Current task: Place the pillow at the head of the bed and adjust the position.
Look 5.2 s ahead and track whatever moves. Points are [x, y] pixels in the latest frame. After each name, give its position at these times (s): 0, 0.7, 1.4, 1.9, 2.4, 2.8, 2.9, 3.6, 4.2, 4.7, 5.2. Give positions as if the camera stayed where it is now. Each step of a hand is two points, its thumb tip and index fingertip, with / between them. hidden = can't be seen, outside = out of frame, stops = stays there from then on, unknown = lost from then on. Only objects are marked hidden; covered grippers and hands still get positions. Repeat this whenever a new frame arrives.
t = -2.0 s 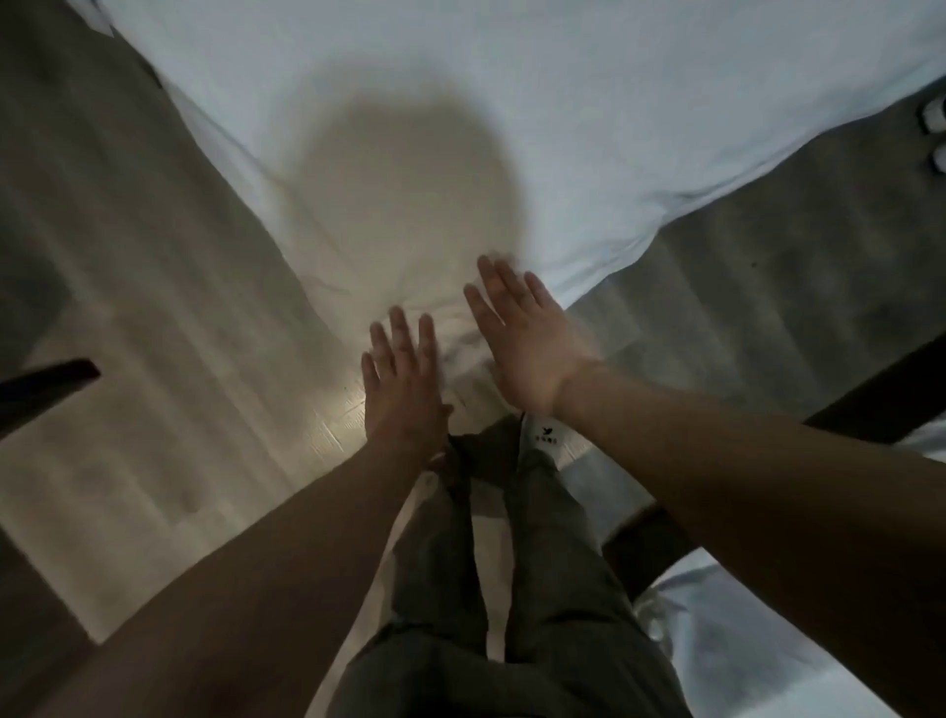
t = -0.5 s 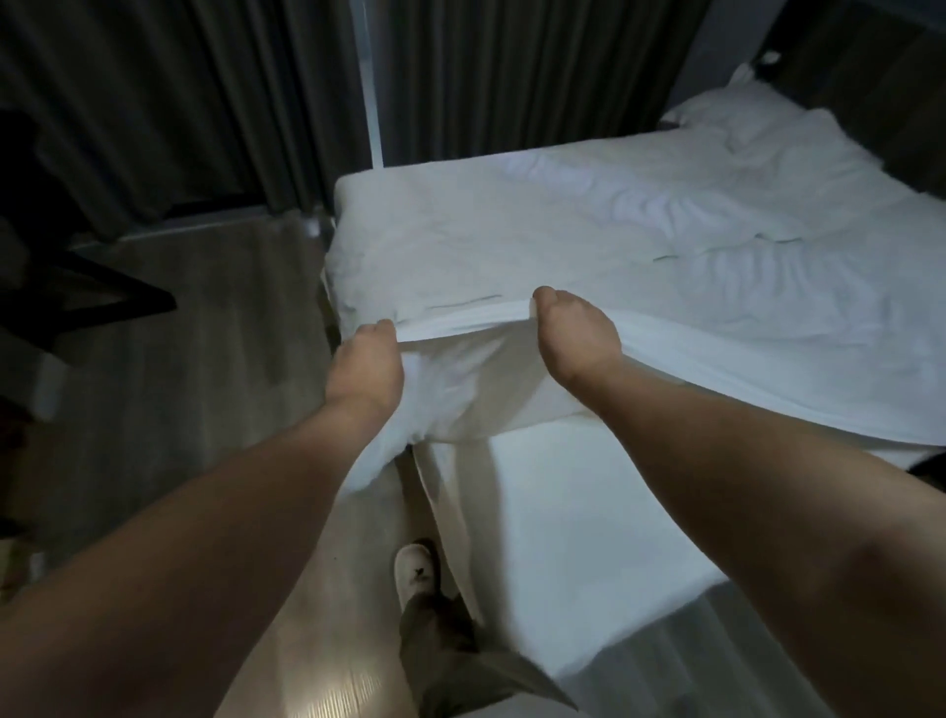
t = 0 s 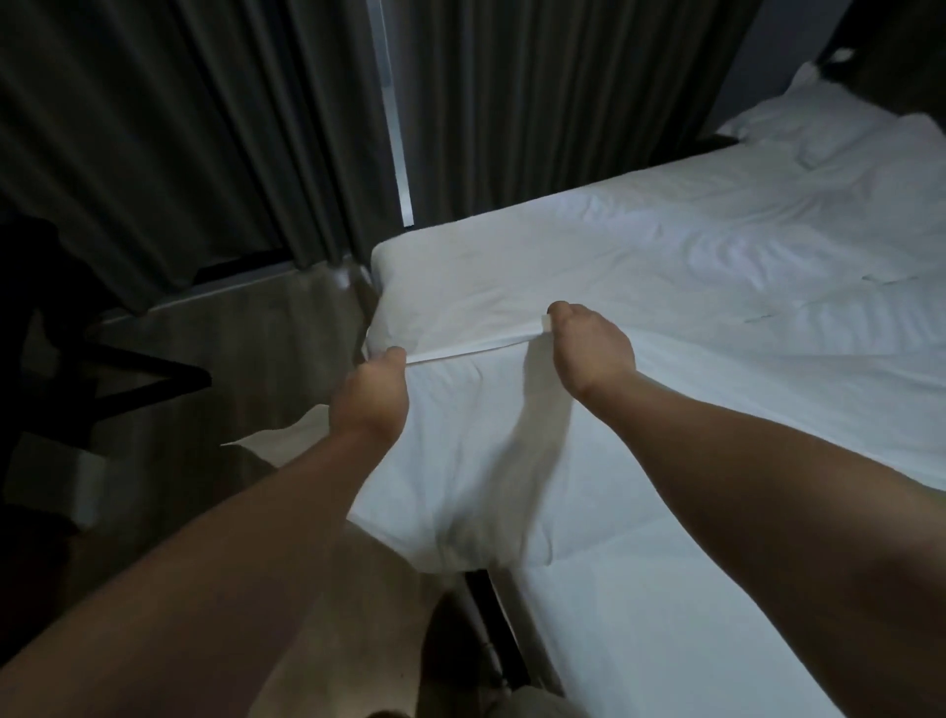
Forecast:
white duvet: [709, 333] [606, 240] [557, 261] [531, 305] [774, 287] stops
left hand: [382, 377]/[394, 366] [362, 263]/[366, 268] [375, 254]/[371, 266] [389, 288]/[387, 295] [436, 211]/[457, 201] [440, 239]/[482, 213] [435, 263]/[485, 229] outside outside outside outside
right hand: [582, 339]/[563, 328] [481, 243]/[477, 244] [450, 242]/[453, 246] [456, 269]/[459, 269] [460, 243]/[487, 230] [461, 306]/[513, 291] [460, 352]/[526, 337] outside unknown

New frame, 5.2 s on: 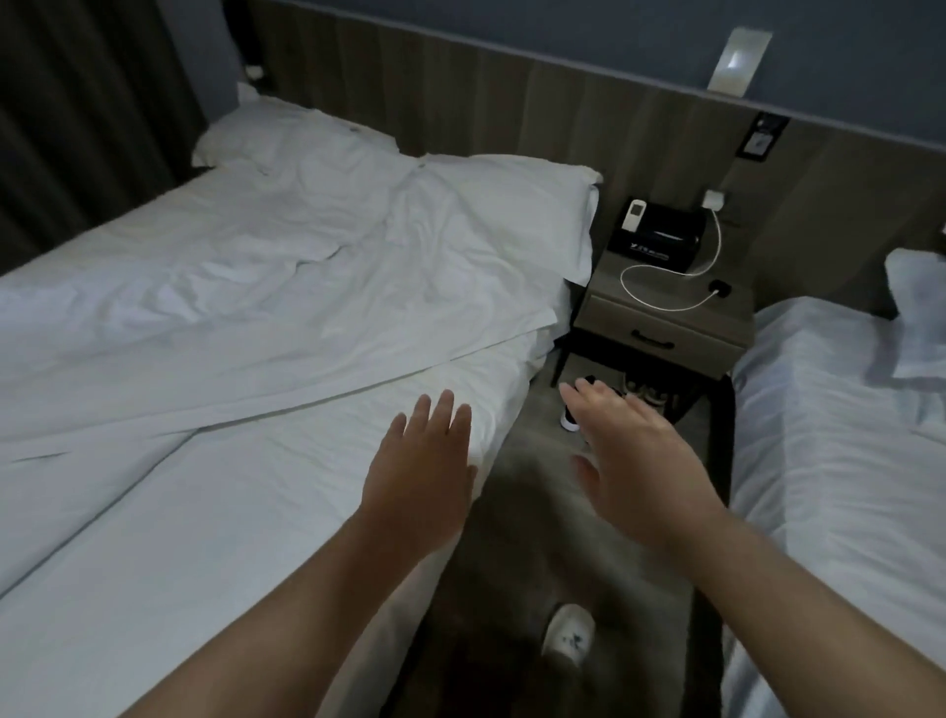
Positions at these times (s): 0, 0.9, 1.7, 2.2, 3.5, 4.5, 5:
white duvet: [236, 318] [236, 318] [370, 352] [318, 312] [327, 248] [326, 273] [318, 301]
left hand: [477, 456]/[463, 392] [470, 315]/[459, 304] [453, 357]/[442, 329] [432, 289]/[432, 290] [320, 81]/[322, 75] [243, 108]/[242, 118] [280, 140]/[261, 128]
right hand: [577, 455]/[570, 383] [525, 286]/[504, 271] [493, 324]/[479, 312] [483, 262]/[472, 262] [406, 65]/[398, 66] [334, 87]/[326, 87] [301, 115]/[291, 110]

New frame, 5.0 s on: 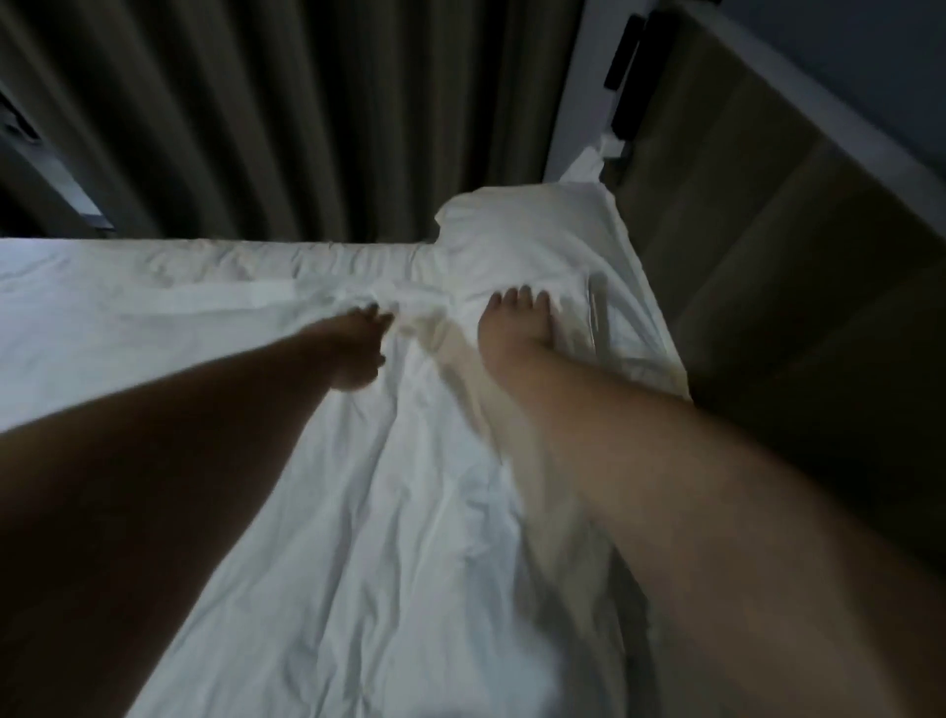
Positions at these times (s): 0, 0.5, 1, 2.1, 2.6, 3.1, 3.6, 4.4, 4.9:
white duvet: [377, 503] [316, 440] [399, 442] [308, 490] [296, 471] [187, 478] [53, 476] [44, 446] [50, 440]
left hand: [382, 350]/[386, 300] [465, 508]/[505, 465] [565, 556]/[632, 496] [263, 423]/[252, 390] [273, 430]/[257, 397] [178, 376]/[177, 376] outside outside outside
right hand: [503, 316]/[508, 288] [546, 599]/[614, 569] [749, 635]/[772, 640] [398, 355]/[429, 335] [334, 356]/[349, 323] [289, 369]/[307, 344] [150, 385]/[172, 355] stops

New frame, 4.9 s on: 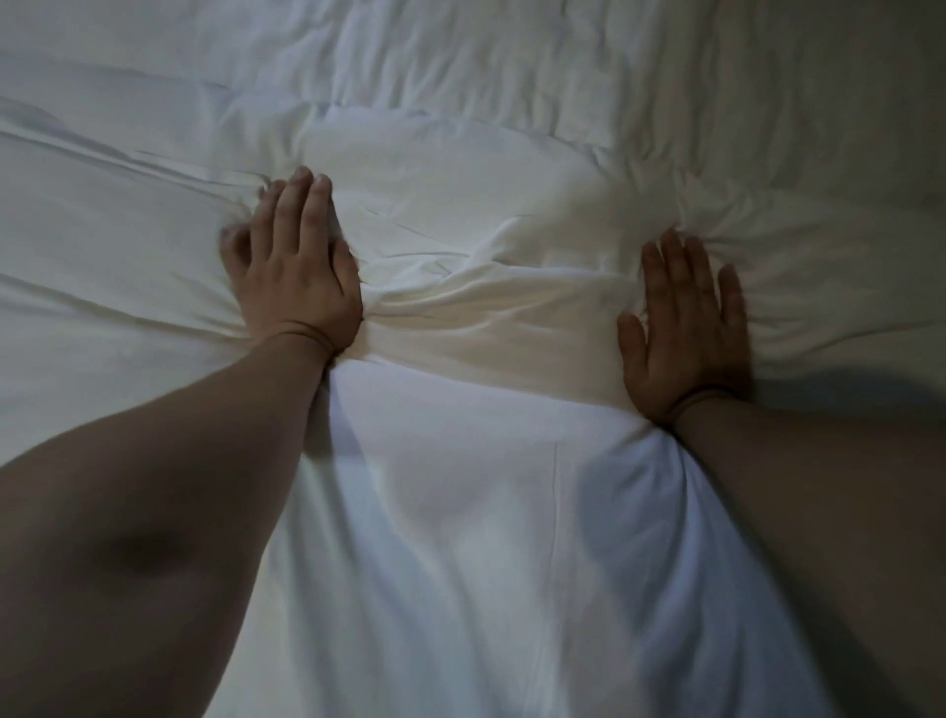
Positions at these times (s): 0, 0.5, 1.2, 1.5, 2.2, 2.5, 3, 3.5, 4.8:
white duvet: [473, 400] [477, 403] [448, 361] [430, 349] [425, 354] [355, 367] [243, 335] [247, 333] outside
left hand: [336, 243]/[312, 178] [344, 247]/[329, 200] [306, 109]/[290, 101] [317, 70]/[309, 76] [319, 111]/[314, 109] [324, 101]/[322, 97] [15, 66]/[2, 63] [8, 46]/outside outside
right hand: [631, 312]/[662, 244] [628, 261]/[641, 224] [603, 175]/[607, 175] [590, 182]/[601, 189] [559, 153]/[583, 84] [351, 235]/[394, 181] [341, 229]/[382, 171] [345, 229]/[383, 169] outside

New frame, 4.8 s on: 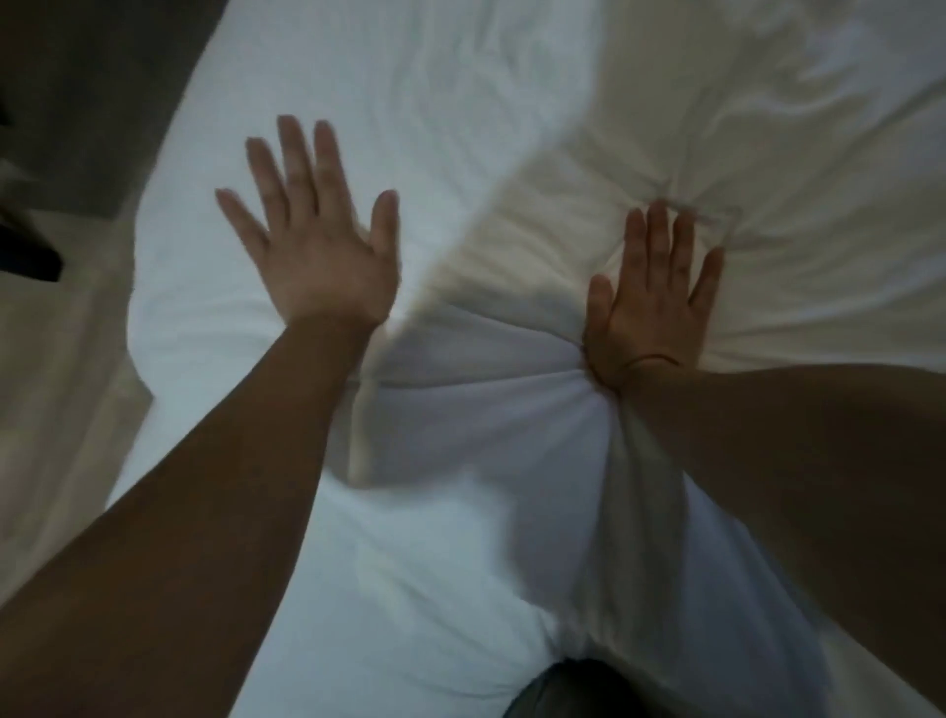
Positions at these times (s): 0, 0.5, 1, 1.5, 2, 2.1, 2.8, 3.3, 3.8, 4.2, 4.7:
left hand: [380, 196]/[317, 133] [358, 221]/[300, 168] [360, 216]/[304, 163] [650, 558]/[629, 474] [660, 586]/[657, 517] [658, 596]/[648, 519] outside outside outside outside outside
right hand: [604, 281]/[648, 217] [599, 279]/[639, 218] [595, 275]/[636, 216] [733, 629]/[783, 569] [799, 701]/[858, 660] outside outside outside outside outside outside

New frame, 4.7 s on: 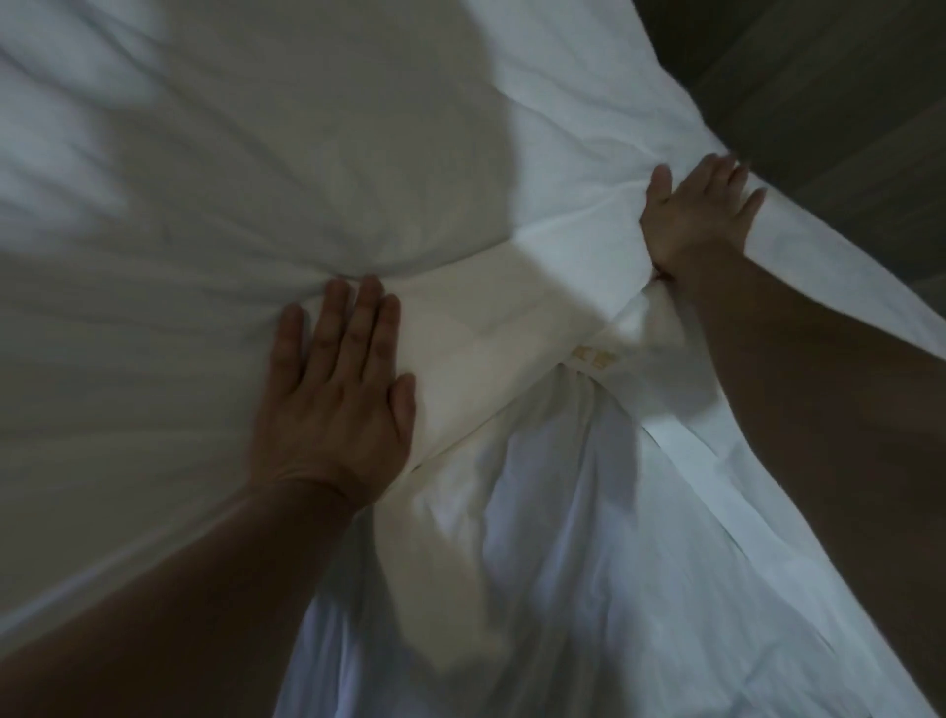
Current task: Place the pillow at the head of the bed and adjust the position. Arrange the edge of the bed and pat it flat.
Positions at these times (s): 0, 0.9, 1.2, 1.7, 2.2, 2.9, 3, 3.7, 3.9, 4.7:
left hand: [399, 369]/[376, 289] [281, 468]/[239, 373] outside unknown
right hand: [671, 166]/[724, 156] [325, 360]/[380, 300] [285, 376]/[359, 314] outside unknown

